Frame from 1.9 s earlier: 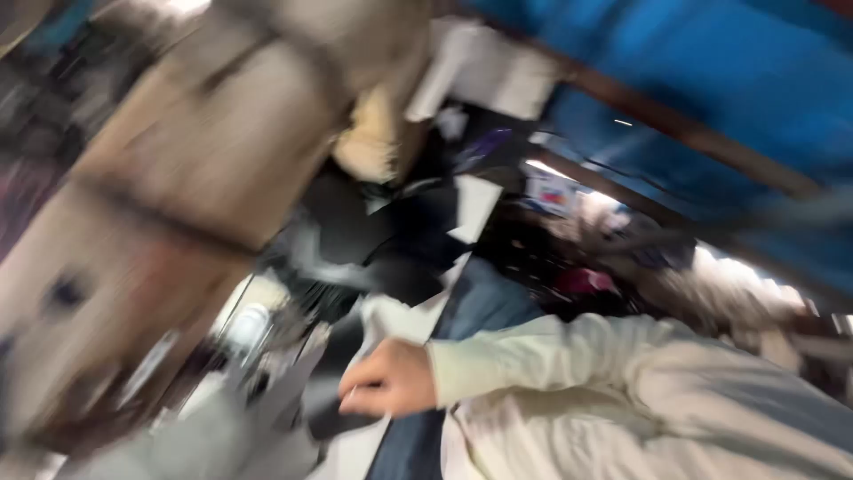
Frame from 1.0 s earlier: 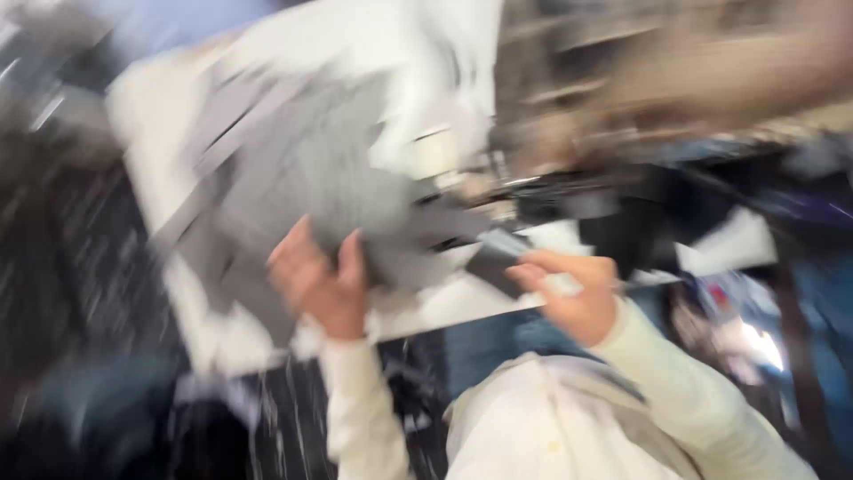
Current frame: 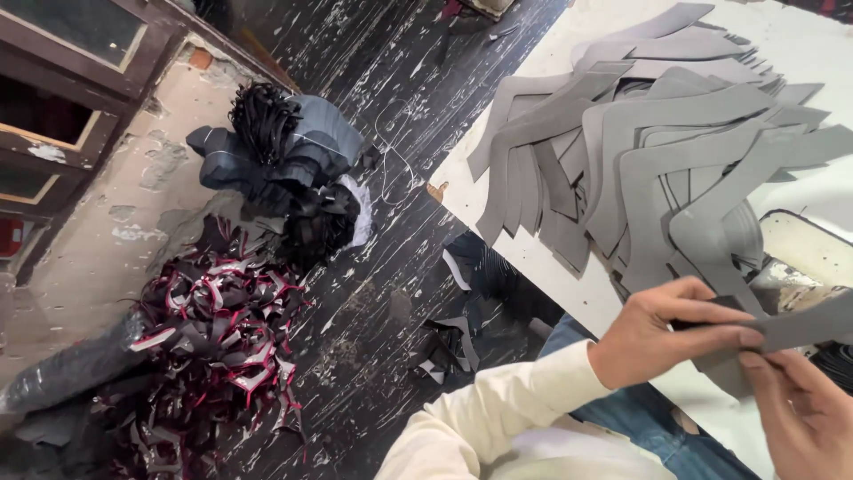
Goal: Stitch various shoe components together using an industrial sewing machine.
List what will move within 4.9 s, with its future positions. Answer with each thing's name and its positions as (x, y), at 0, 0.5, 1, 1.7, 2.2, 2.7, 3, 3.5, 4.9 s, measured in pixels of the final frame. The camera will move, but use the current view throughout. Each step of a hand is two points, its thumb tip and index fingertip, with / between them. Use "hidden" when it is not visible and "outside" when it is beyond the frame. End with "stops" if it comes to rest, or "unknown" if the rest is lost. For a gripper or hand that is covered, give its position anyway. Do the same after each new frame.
gray V-shaped shoe piece: (753, 340) (758, 415) (832, 398) (821, 382) (838, 399) outside outside outside outside
black curved shoe piece: (713, 315) (682, 417) (791, 336) (839, 299) outside (822, 362) (841, 327) outside hidden
left hand: (736, 343)/(742, 331) (751, 325)/(789, 326) outside outside outside outside outside outside outside
right hand: (750, 365)/(747, 352) (730, 466)/(716, 450) (717, 412)/(709, 401) (755, 405)/(750, 394) (824, 420)/(815, 405) outside outside outside outside

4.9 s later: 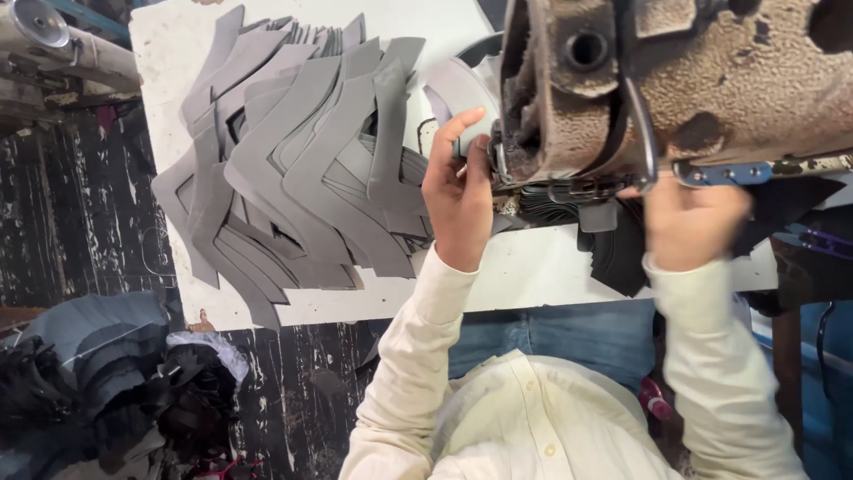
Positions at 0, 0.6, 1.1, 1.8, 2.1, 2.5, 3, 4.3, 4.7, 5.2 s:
gray V-shaped shoe piece: (467, 104) (480, 85) (480, 85) (480, 85) (480, 85) (480, 85) (480, 85) hidden hidden hidden
gray V-shaped shoe piece: (384, 191) (378, 197) (472, 224) (509, 245) (501, 237) (492, 247) (501, 254) (515, 195) (511, 184) (493, 142)
black curved shoe piece: hidden (680, 166) (463, 287) (484, 220) (479, 205) (474, 169) (482, 178) (486, 171) (482, 201) (469, 193)
left hand: (479, 142)/(472, 113) (365, 205)/(359, 191) (462, 247)/(455, 228) (508, 207)/(512, 160) (508, 196)/(511, 163) (503, 160)/(502, 140) (520, 170)/(510, 132) (502, 160)/(500, 123) (507, 191)/(500, 142) (497, 195)/(494, 154)
right hand: (654, 174)/(646, 176) (663, 196)/(669, 188) (488, 267)/(481, 256) (513, 299)/(505, 290) (493, 289)/(491, 286) (502, 275)/(498, 272) (526, 260)/(520, 253) (532, 229)/(528, 220) (536, 222)/(526, 217) (524, 206)/(519, 204)

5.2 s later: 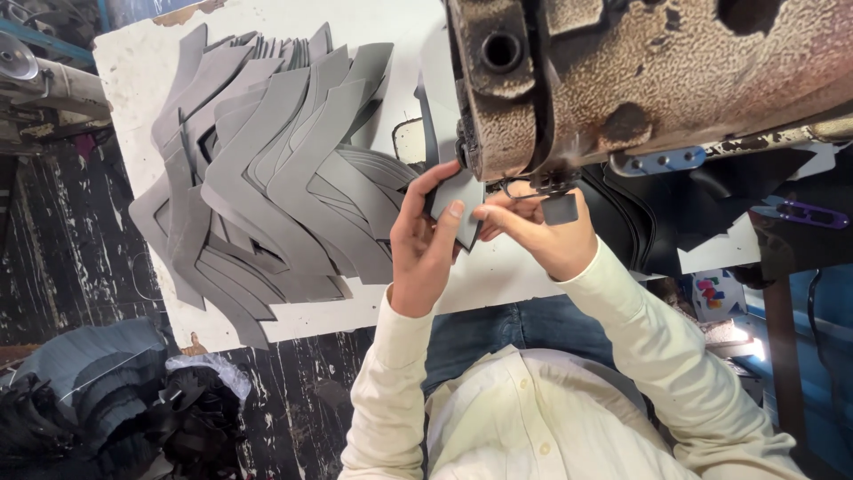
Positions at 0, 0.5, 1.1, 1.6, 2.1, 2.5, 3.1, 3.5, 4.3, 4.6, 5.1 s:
gray V-shaped shoe piece: (450, 153) (434, 102) (430, 127) (430, 127) (430, 127) (430, 127) (430, 127) (430, 127) (430, 127) hidden hidden
gray V-shaped shoe piece: hidden (296, 174) (282, 195) (294, 265) (388, 310) (447, 307) (473, 283) (463, 284) (482, 253) (476, 233) (480, 224)
black curved shoe piece: hidden hidden (606, 210) (563, 213) (519, 215) (443, 330) (450, 243) (439, 221) (454, 244) (457, 261) (445, 176)
left hand: (460, 206)/(452, 166) (456, 146)/(452, 126) (297, 205)/(256, 187) (294, 256)/(263, 235) (396, 296)/(398, 283) (439, 283)/(442, 256) (474, 230)/(474, 204) (466, 209)/(466, 191) (483, 228)/(462, 184) (489, 251)/(465, 214) (450, 190)/(444, 160)
right hand: (489, 213)/(484, 211) (633, 155)/(648, 151) (606, 201)/(612, 177) unknown

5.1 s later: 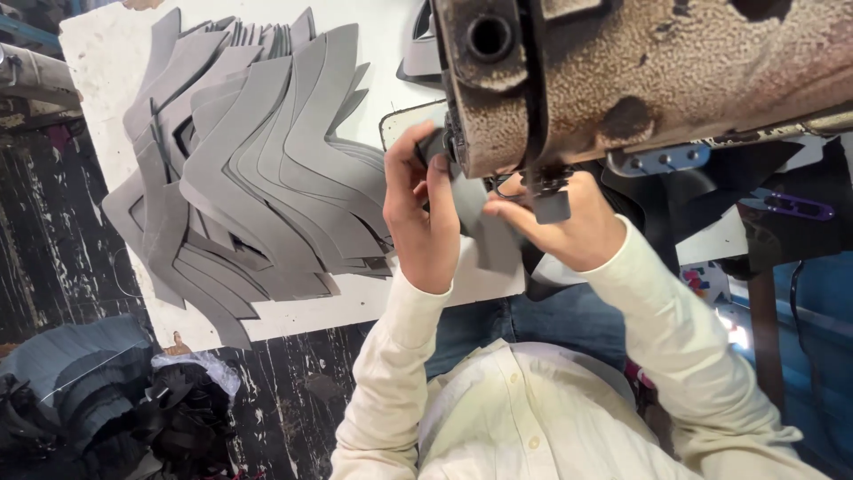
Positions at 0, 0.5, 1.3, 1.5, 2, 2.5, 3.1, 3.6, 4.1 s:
gray V-shaped shoe piece: (467, 193) (470, 207) (470, 201) (463, 195) (440, 177) (423, 103) (374, 70) (340, 141) (414, 119)
black curved shoe piece: (431, 147) (437, 167) (443, 173) (437, 174) (417, 197) hidden hidden hidden hidden
black curved shoe piece: (507, 244) (507, 244) (507, 244) (507, 244) (507, 244) (507, 244) (475, 235) (472, 238) (527, 251)
left hand: (436, 161)/(429, 129) (451, 171)/(444, 133) (450, 164)/(444, 124) (447, 168)/(441, 128) (441, 198)/(438, 157) (441, 135)/(434, 113) (375, 70)/(340, 17) (366, 171)/(308, 107) (308, 139)/(257, 102)
right hand: (493, 215)/(500, 196) (496, 214)/(490, 203) (495, 219)/(487, 213) (486, 216)/(479, 212) (473, 201)/(468, 196) (478, 180)/(475, 177) (507, 261)/(507, 228) (526, 278)/(503, 265) (544, 271)/(554, 294)

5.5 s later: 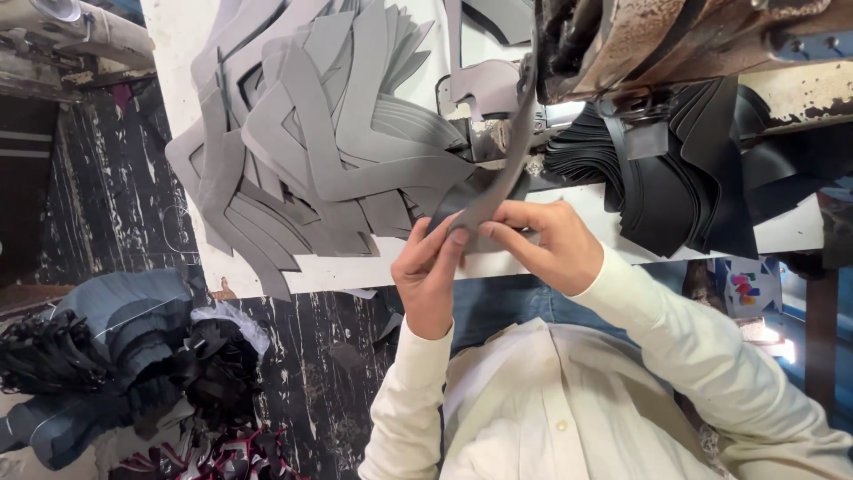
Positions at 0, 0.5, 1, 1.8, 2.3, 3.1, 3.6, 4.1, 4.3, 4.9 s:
black curved shoe piece: (460, 203) (493, 271) (492, 179) (493, 147) (497, 150) (498, 107) (493, 165) (487, 149) (486, 153) hidden
gray V-shaped shoe piece: (486, 207) (514, 262) (512, 227) (509, 229) (527, 213) (535, 156) (518, 144) (504, 109) (504, 94) (488, 43)
left hand: (458, 236)/(455, 215) (507, 188)/(522, 154) (531, 164)/(533, 130) (540, 145)/(518, 98) (534, 137)/(516, 94) (513, 109)/(513, 74) (515, 150)/(507, 102) (513, 147)/(508, 99) (518, 147)/(515, 105) (502, 74)/(503, 51)
right hand: (492, 231)/(482, 221) (548, 296)/(530, 287) (513, 277)/(500, 270) (529, 244)/(521, 236) (555, 200)/(546, 192) (568, 159)/(571, 135) (546, 184)/(538, 177) (542, 157)/(534, 156) (540, 155)/(533, 157) (641, 134)/(636, 134)

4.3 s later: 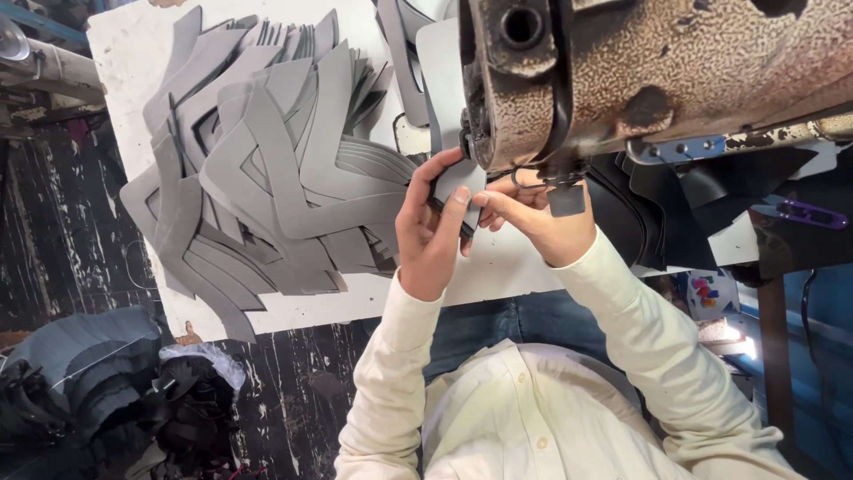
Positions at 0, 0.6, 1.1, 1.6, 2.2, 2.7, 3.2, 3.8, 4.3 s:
gray V-shaped shoe piece: (450, 140) (431, 94) (432, 106) (432, 106) (432, 106) (432, 106) (432, 106) (432, 106) hidden
gray V-shaped shoe piece: (293, 223) (293, 223) (294, 224) (320, 293) (421, 291) (461, 288) (456, 273) (466, 273) (467, 223)
black curved shoe piece: hidden hidden (641, 186) (636, 177) (422, 332) (432, 252) (435, 209) (435, 196) (448, 244)
left hand: (464, 194)/(459, 153) (445, 126)/(443, 104) (299, 210)/(265, 212) (296, 281)/(312, 270) (406, 267)/(420, 240) (457, 231)/(455, 181) (468, 200)/(461, 168) (475, 187)/(456, 153) (480, 233)/(460, 199)
right hand: (487, 199)/(482, 199) (581, 174)/(576, 173) (664, 176)/(669, 174) (656, 178)/(656, 173) (465, 303)/(458, 300) (486, 326)/(477, 319) (462, 304)/(458, 306) (489, 273)/(480, 268) (499, 217)/(503, 202)

